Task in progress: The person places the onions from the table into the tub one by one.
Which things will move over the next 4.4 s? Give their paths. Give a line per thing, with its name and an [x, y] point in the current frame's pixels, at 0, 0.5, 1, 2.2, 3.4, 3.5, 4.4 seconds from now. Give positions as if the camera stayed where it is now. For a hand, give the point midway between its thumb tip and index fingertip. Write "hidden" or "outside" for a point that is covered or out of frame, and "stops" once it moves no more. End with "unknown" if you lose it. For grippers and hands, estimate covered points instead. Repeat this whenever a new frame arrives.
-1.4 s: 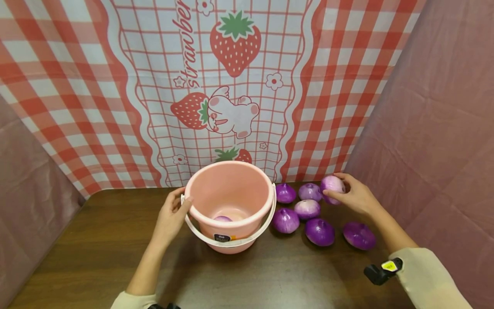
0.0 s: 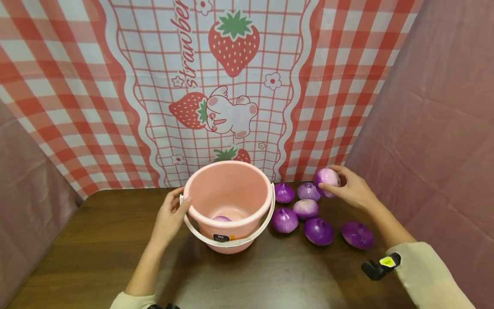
pale purple and white onion: [327, 182] [326, 179] [324, 177] [318, 174] [306, 172] [305, 172] [297, 167]
right hand: [328, 176] [328, 173] [326, 171] [320, 168] [308, 165] [308, 164] [299, 161]

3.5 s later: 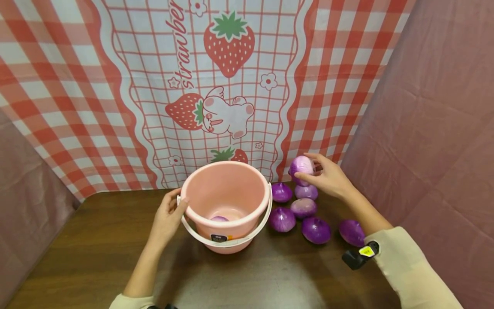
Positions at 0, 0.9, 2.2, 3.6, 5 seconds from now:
pale purple and white onion: [302, 171] [293, 166] [278, 165] [258, 167] [238, 175]
right hand: [304, 164] [295, 160] [279, 159] [261, 161] [240, 169]

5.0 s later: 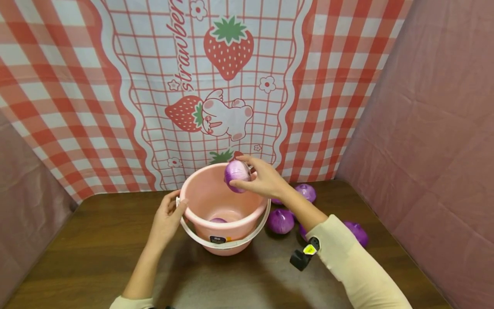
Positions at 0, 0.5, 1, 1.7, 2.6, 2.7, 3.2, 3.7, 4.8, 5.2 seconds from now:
pale purple and white onion: [237, 176] [232, 178] [229, 180] [226, 182] [225, 186] [225, 189] [239, 218] stops
right hand: [239, 171] [233, 173] [230, 175] [227, 177] [223, 182] [224, 182] [227, 179] [237, 174] [272, 170] [282, 172]

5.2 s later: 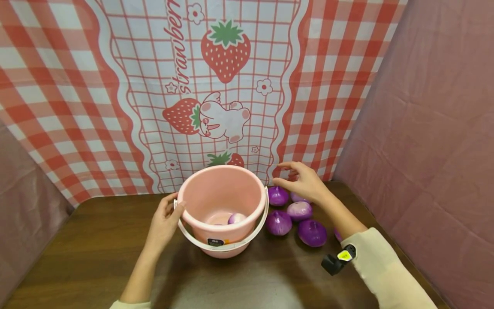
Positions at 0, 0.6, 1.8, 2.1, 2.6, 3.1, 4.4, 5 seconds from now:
dark purple onion: [338, 234] [338, 234] [338, 234] [338, 234] [338, 234] [338, 234] [350, 235] [350, 232]
right hand: [280, 173] [296, 176] [324, 188] [331, 193] [337, 203] [343, 214] [344, 225] [345, 223]

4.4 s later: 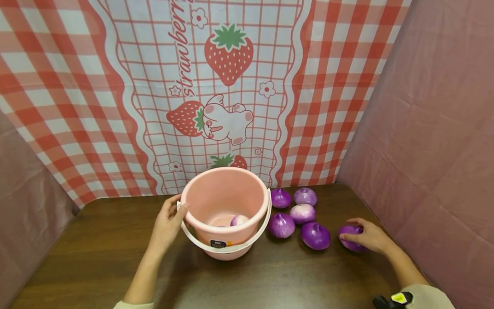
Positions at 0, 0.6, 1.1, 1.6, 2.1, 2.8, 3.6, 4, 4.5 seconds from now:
dark purple onion: [353, 237] [353, 234] [351, 229] [346, 222] [339, 213] [335, 209] [331, 203] [329, 202] [326, 199]
right hand: [348, 227] [348, 225] [346, 220] [341, 212] [336, 205] [331, 201] [327, 196] [325, 194] [322, 191]

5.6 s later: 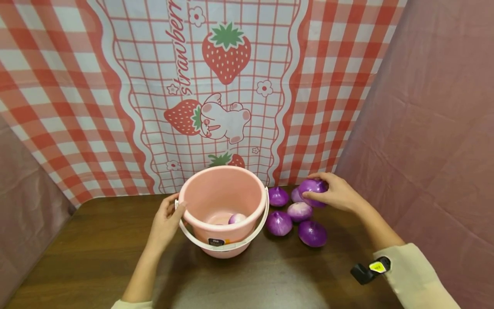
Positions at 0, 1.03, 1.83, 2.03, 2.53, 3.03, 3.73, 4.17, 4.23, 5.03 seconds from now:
dark purple onion: [313, 192] [302, 189] [293, 184] [290, 184] [281, 181] [273, 180] [264, 181] [258, 182] [258, 182] [248, 184]
right hand: [310, 186] [299, 181] [289, 178] [286, 178] [278, 177] [270, 175] [261, 176] [256, 177] [255, 177] [246, 179]

